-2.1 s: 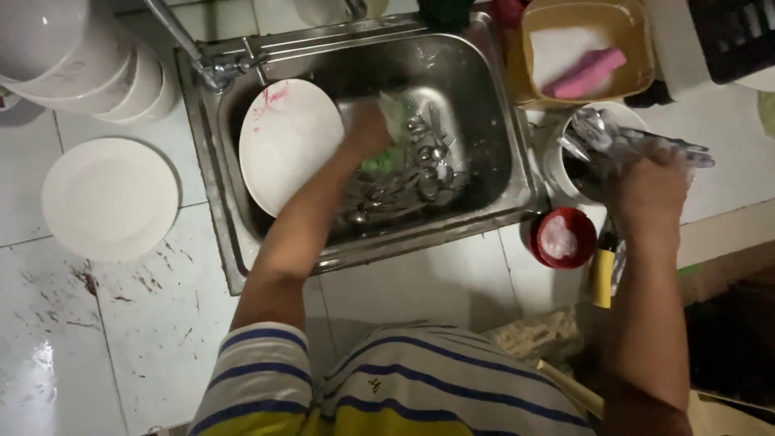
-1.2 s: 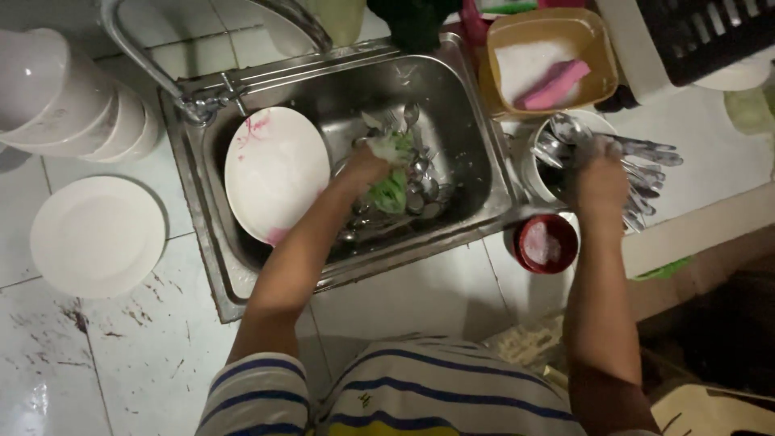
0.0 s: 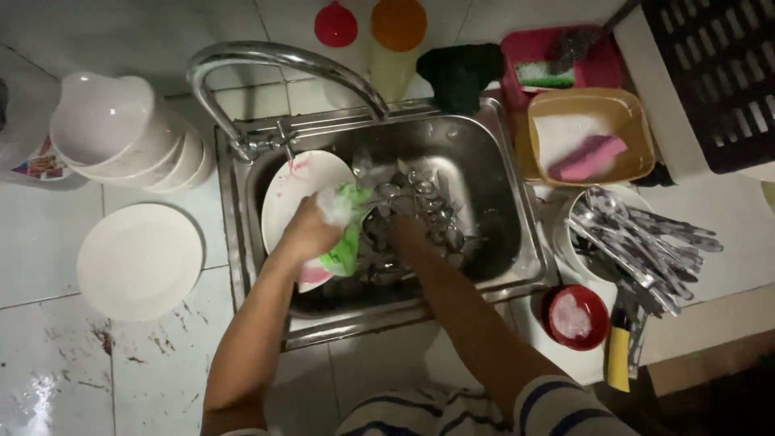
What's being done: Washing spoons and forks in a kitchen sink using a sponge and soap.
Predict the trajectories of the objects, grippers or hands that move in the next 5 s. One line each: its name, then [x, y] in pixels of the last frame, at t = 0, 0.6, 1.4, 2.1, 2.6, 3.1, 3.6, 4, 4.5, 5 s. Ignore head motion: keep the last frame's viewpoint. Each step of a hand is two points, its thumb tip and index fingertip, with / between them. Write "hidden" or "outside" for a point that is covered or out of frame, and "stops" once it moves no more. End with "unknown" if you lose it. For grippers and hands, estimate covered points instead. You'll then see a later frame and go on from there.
green soapy sponge: [345, 228] [378, 228] [438, 238] [412, 203] [438, 208] [453, 175] [392, 138] [447, 193] [447, 174] [411, 149]
long metal spoon: [375, 200] [626, 235] [607, 255] stops
bunch of small metal spoons: hidden hidden [477, 212] [450, 222] [496, 219] [481, 192] [441, 196] [493, 222] [484, 204] [456, 203]
left hand: [346, 220]/[350, 197] [393, 211]/[389, 190] [436, 244]/[436, 204] [409, 205]/[429, 188] [436, 199]/[429, 196] [447, 179]/[447, 149] [410, 151]/[404, 155] [432, 199]/[427, 196] [451, 181]/[440, 166] [426, 149]/[384, 138]
right hand: [394, 230]/[399, 233] [670, 244]/[674, 240] [481, 200]/[471, 191] [463, 239]/[441, 221] [492, 250]/[490, 233] [473, 207]/[480, 196] [442, 219]/[453, 192] [489, 238]/[483, 233] [477, 219]/[478, 214] [457, 230]/[469, 204]

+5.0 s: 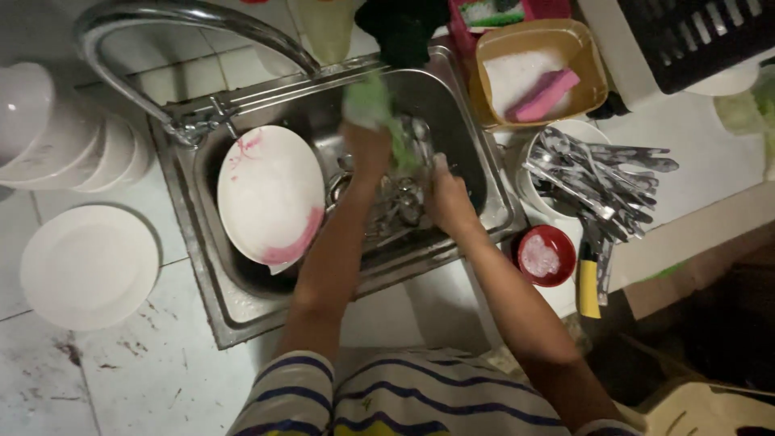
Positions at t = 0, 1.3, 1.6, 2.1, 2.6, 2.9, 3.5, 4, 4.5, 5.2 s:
green soapy sponge: [375, 111] [403, 147] [419, 179] [418, 158] [420, 159] [412, 130] [375, 134] [385, 118] [388, 168] [357, 124]
bunch of small metal spoons: [424, 157] [470, 171] [466, 176] [466, 162] [476, 162] [455, 149] [424, 158] [430, 153] [451, 168] [398, 158]
left hand: [390, 109]/[347, 104] [391, 159]/[385, 154] [409, 186]/[402, 178] [404, 159]/[398, 152] [413, 165]/[403, 151] [421, 119]/[400, 107] [375, 161]/[368, 147] [388, 130]/[353, 127] [374, 165]/[371, 157] [360, 115]/[361, 127]
right hand: [428, 184]/[437, 157] [473, 189]/[463, 193] [465, 189]/[463, 193] [464, 176]/[454, 176] [465, 171]/[457, 176] [440, 168]/[449, 152] [431, 162]/[424, 169] [432, 176]/[432, 179] [446, 174]/[444, 178] [404, 181]/[406, 161]

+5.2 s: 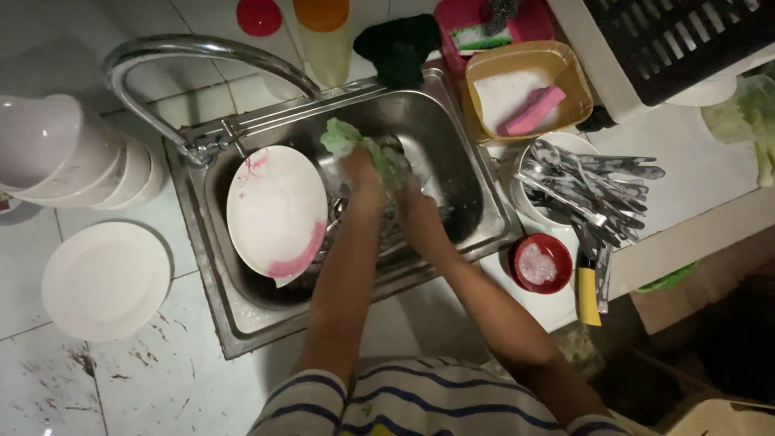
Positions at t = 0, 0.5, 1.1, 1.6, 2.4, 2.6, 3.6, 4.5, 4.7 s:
green soapy sponge: [361, 148] [359, 132] [367, 116] [365, 141] [388, 186] [394, 197] hidden [387, 137] [410, 162]
bunch of small metal spoons: [401, 179] [407, 180] [488, 176] [565, 173] [578, 181] stops
left hand: [363, 139]/[365, 150] [380, 143]/[345, 136] [381, 129]/[369, 102] [358, 135]/[347, 120] [394, 207]/[392, 197] [391, 178]/[382, 150] [380, 175]/[376, 175] [398, 136]/[393, 124] [425, 174]/[405, 138]
right hand: [407, 201]/[409, 182] [407, 193]/[407, 198] [503, 223]/[494, 200] [579, 195]/[571, 167] [434, 213]/[437, 217] [440, 211]/[446, 211] [409, 224]/[408, 216] [413, 201]/[408, 191] [413, 202]/[409, 202]

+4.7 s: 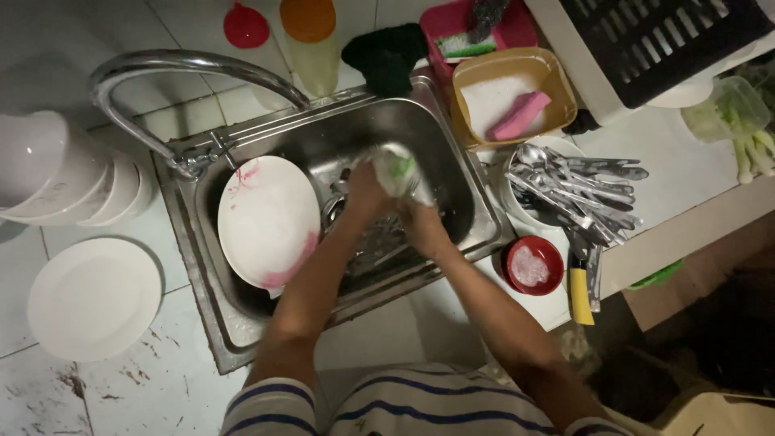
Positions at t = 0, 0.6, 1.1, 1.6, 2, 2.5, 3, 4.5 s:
green soapy sponge: [397, 172] [386, 161] [349, 165] [343, 156] [353, 162] [390, 155] [395, 166] [393, 170]
large metal spoon: [400, 194] [406, 210] [552, 188] [559, 182] stops
bunch of soapy spoons and forks: hidden hidden hidden hidden [425, 221] [433, 162] [447, 151] [426, 198]
left hand: [413, 184]/[392, 148] [400, 158]/[388, 137] [351, 170]/[339, 151] [314, 130]/[321, 125] [354, 149]/[340, 139] [401, 164]/[382, 159] [402, 176]/[399, 156] [422, 162]/[406, 132]
right hand: [402, 211]/[398, 212] [406, 222]/[402, 228] [546, 248]/[545, 214] [531, 210]/[533, 204] [433, 226]/[434, 219] [437, 162]/[436, 162] [432, 146]/[436, 153] [432, 196]/[424, 206]

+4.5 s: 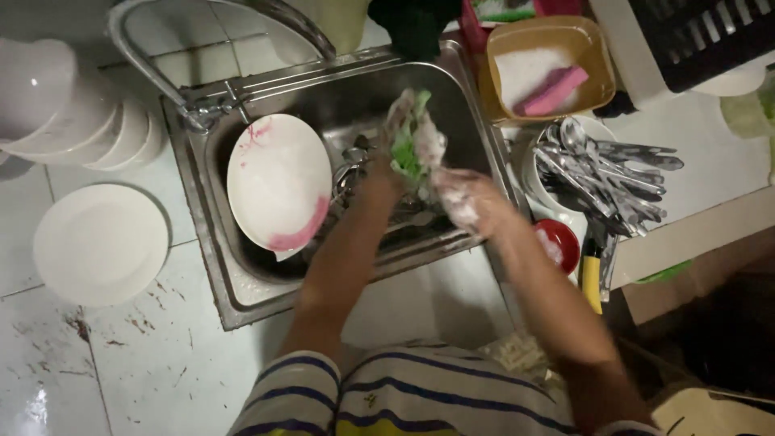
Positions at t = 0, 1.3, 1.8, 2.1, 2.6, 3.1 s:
green soapy sponge: [408, 142] hidden [450, 135] [396, 136] [393, 121] [375, 101]
bunch of soapy spoons and forks: [442, 173] [485, 173] [459, 164] [427, 142] [425, 178] [441, 179]
left hand: [440, 135]/[426, 102] [436, 178]/[431, 180] [444, 142]/[446, 123] [396, 136]/[395, 121] [410, 135]/[406, 114] [395, 110]/[384, 88]
right hand: [449, 171]/[439, 182] [461, 193]/[478, 178] [439, 160]/[456, 154] [433, 161]/[424, 158] [421, 196]/[419, 188] [454, 213]/[446, 209]

